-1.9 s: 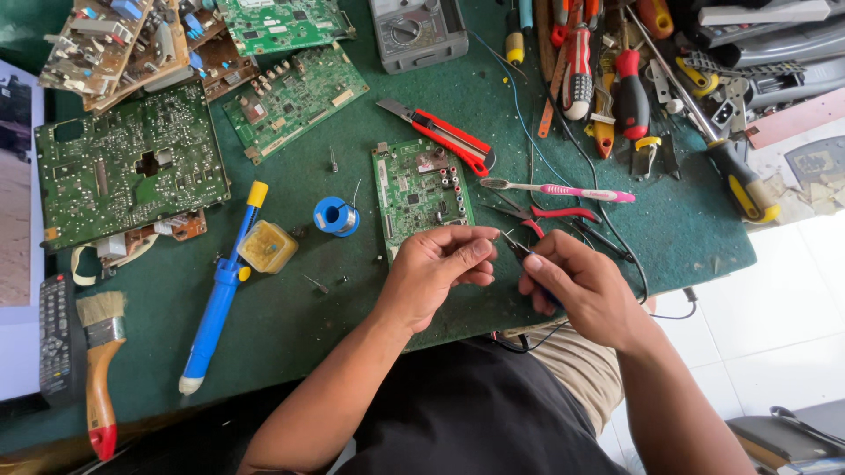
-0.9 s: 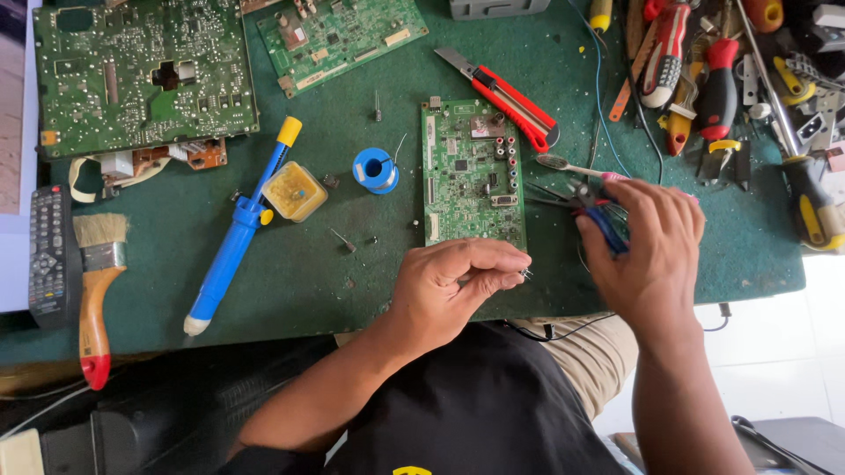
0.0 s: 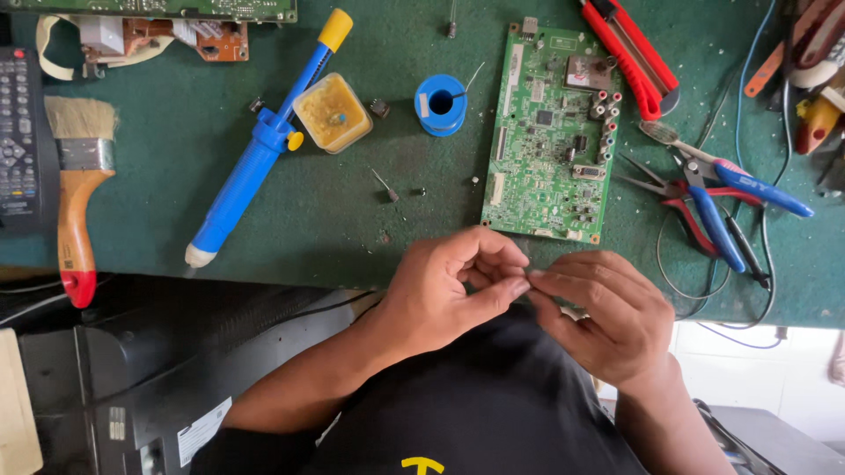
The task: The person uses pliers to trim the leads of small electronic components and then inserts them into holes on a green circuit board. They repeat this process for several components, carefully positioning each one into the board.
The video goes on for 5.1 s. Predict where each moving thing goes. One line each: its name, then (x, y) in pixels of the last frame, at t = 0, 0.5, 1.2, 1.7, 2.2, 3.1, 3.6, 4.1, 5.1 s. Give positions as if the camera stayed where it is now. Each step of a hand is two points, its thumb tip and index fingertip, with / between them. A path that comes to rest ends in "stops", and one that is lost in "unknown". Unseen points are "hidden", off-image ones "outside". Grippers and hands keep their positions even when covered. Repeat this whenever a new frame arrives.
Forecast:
small black capacitor: (527, 274) (529, 209) (511, 199) (512, 201) (514, 204) (516, 204) (517, 203) (564, 164) (561, 211)
green circuit board with RCA jacks and metal tuner: (553, 133) (553, 133) (553, 133) (553, 133) (553, 133) (553, 133) (552, 128) (591, 114) (579, 151)
left hand: (524, 288)/(522, 265) (481, 209)/(481, 197) (480, 213)/(482, 209) (489, 219)/(496, 200) (485, 220)/(498, 206) (494, 240)/(496, 206) (493, 231)/(490, 211) (539, 199)/(532, 171) (537, 246)/(539, 213)
right hand: (530, 292)/(540, 282) (533, 208)/(541, 211) (518, 200)/(523, 201) (519, 208)/(528, 191) (522, 205)/(527, 201) (561, 200)/(573, 184) (559, 232)/(605, 205) (622, 193)/(713, 173) (615, 263)/(672, 214)

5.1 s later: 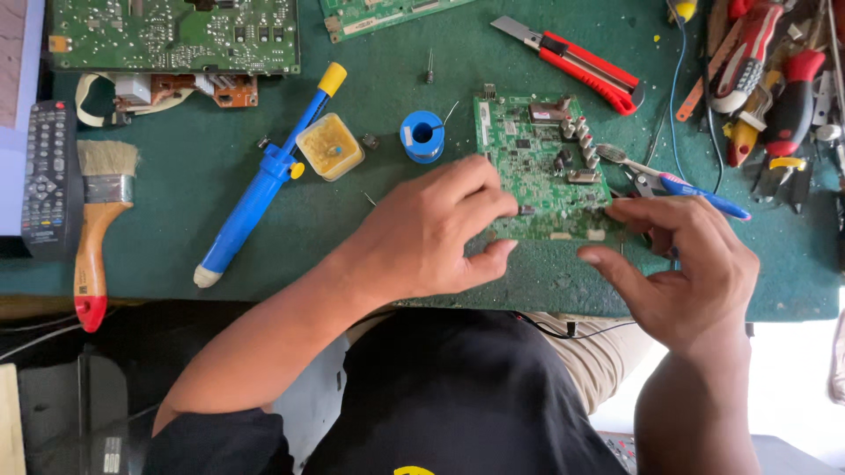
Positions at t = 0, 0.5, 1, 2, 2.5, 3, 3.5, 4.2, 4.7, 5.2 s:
blue-handled flush cutters: (675, 193) (675, 193) (675, 193) (675, 193) (723, 170) stops
red-handled needle-nose pliers: (633, 201) (633, 201) (633, 201) (633, 201) (633, 201) (679, 187) (691, 259) (566, 319) (566, 315) (567, 324)
small black capacitor: (526, 210) (501, 245) (496, 242) (508, 231) (518, 233) (514, 240) (515, 235) (544, 253) (545, 258) (544, 245)
green circuit board with RCA jacks and metal tuner: (541, 166) (523, 189) stops
left hand: (508, 242)/(507, 212) (482, 269)/(477, 255) (482, 272)/(470, 254) (502, 245)/(512, 226) (511, 238)/(513, 224) (509, 246)/(511, 232) (506, 231)/(516, 230) (536, 252)/(541, 238) (538, 259)/(543, 245) (534, 244)/(537, 235)
right hand: (577, 255)/(619, 210) (507, 249)/(509, 237) (501, 242)/(503, 241) (609, 227)/(624, 214) (710, 194)/(718, 190) (689, 217)/(704, 207) (715, 280)/(667, 262) (595, 328)/(578, 368) (597, 322)/(587, 361) (595, 328)/(586, 366)

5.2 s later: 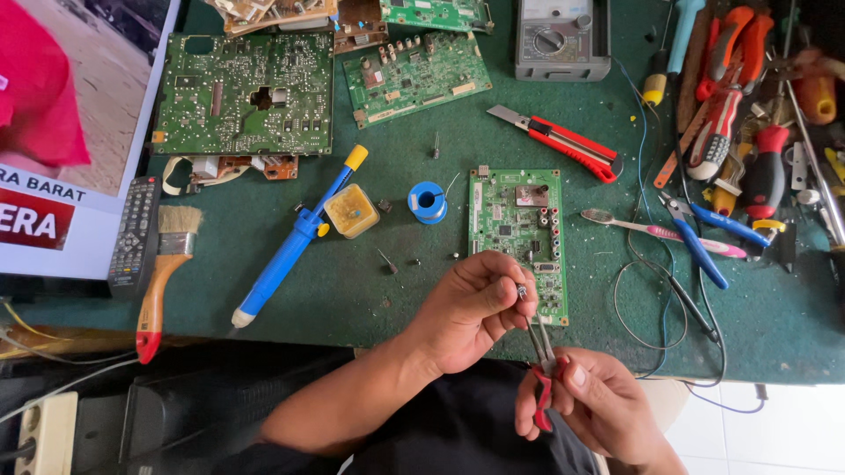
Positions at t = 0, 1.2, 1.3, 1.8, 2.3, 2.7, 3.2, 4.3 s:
red-handled needle-nose pliers: (548, 364) (555, 356) (554, 356) (558, 352) (564, 352) (570, 340) (568, 331) (566, 363)
small black capacitor: (522, 290) (526, 306) (527, 301) (528, 297) (534, 301) (537, 297) (536, 289) (539, 320)
left hand: (512, 289)/(516, 282) (516, 303)/(523, 295) (518, 302)/(522, 294) (522, 300)/(522, 290) (525, 301)/(527, 291) (531, 303)/(527, 292) (532, 297)/(526, 286) (533, 325)/(535, 311)
right hand: (570, 367)/(568, 406) (574, 356)/(581, 393) (574, 355)/(577, 394) (577, 354)/(580, 393) (584, 353)/(587, 390) (588, 351)/(593, 380) (573, 343)/(567, 362) (590, 371)/(585, 403)

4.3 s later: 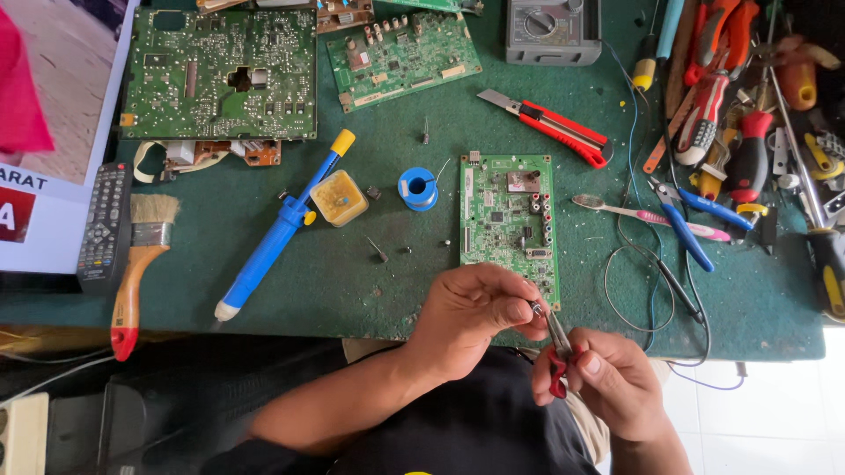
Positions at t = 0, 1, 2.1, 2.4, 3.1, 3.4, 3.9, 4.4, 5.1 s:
red-handled needle-nose pliers: (562, 350) (563, 355) (568, 334) (569, 333) (577, 339) (578, 338) (579, 336) (588, 344) (579, 342)
small black capacitor: (535, 307) (539, 314) (546, 299) (543, 298) (547, 308) (547, 307) (549, 304) (551, 311) (551, 312)
left hand: (529, 312)/(531, 298) (533, 316)/(533, 302) (543, 311)/(536, 294) (537, 305)/(534, 289) (538, 310)/(538, 297) (537, 309)/(537, 296) (539, 307)/(538, 294) (541, 313)/(539, 301) (543, 323)/(537, 303)
right hand: (585, 356)/(579, 388) (586, 356)/(584, 390) (581, 345)/(560, 373) (577, 347)/(561, 370) (580, 356)/(574, 364) (578, 354)/(577, 360) (582, 351)/(576, 350) (589, 356)/(587, 368) (589, 357)/(580, 373)

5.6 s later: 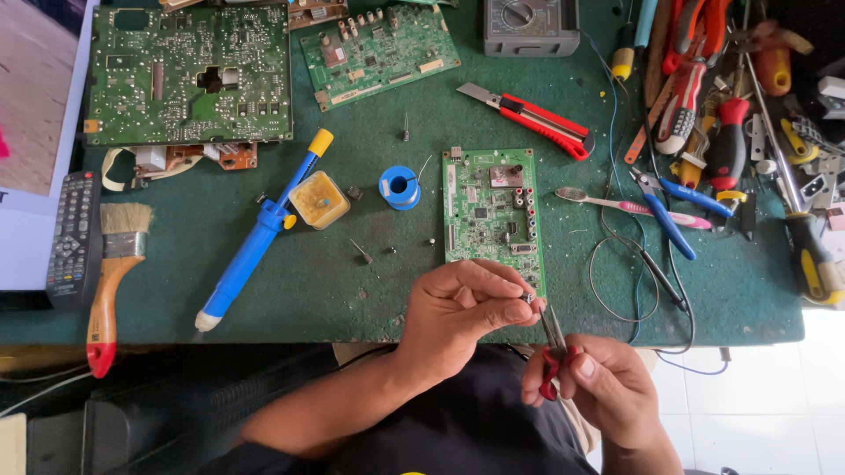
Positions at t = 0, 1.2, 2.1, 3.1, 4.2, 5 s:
small black capacitor: (527, 298) (533, 304) (517, 289) (528, 304) (534, 304) (542, 309)
left hand: (523, 316)/(509, 301) (530, 319)/(515, 309) (517, 303)/(503, 289) (523, 316)/(512, 306) (526, 313)/(520, 305) (538, 320)/(524, 309)
right hand: (579, 359)/(567, 395) (569, 347)/(562, 382) (575, 343)/(540, 375) (574, 356)/(572, 398) (573, 352)/(540, 377) (580, 356)/(578, 379)

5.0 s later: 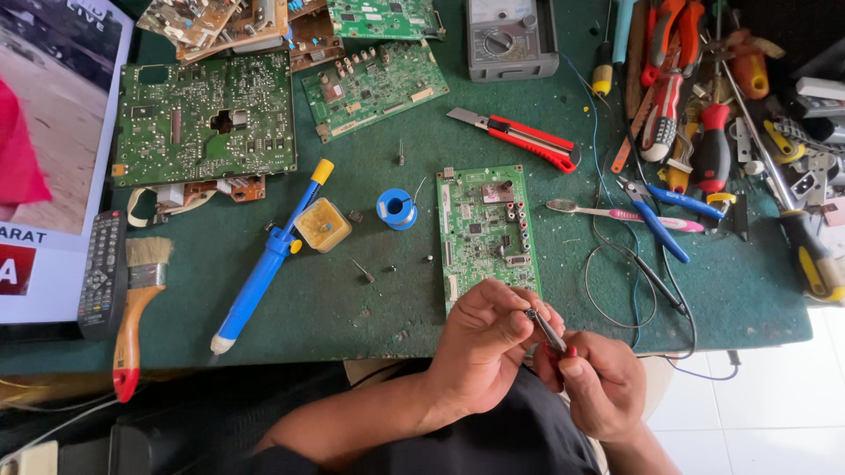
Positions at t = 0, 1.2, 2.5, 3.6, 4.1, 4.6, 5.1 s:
red-handled needle-nose pliers: (560, 346) (572, 350) (555, 344) (582, 267) (590, 240) (571, 237) (571, 237)
small black capacitor: (531, 314) (527, 304) (525, 315) (454, 277) (458, 287) (485, 319) (471, 318)
left hand: (527, 325)/(515, 315) (526, 314)/(515, 301) (523, 328)/(512, 315) (451, 282)/(452, 269) (453, 287)/(460, 281) (479, 313)/(486, 309) (466, 319)/(466, 307)
right hand: (570, 359)/(573, 383) (585, 364)/(572, 386) (565, 358)/(555, 384) (578, 276)/(596, 287) (589, 247)/(617, 248) (486, 325)/(494, 311) (480, 323)/(481, 315)

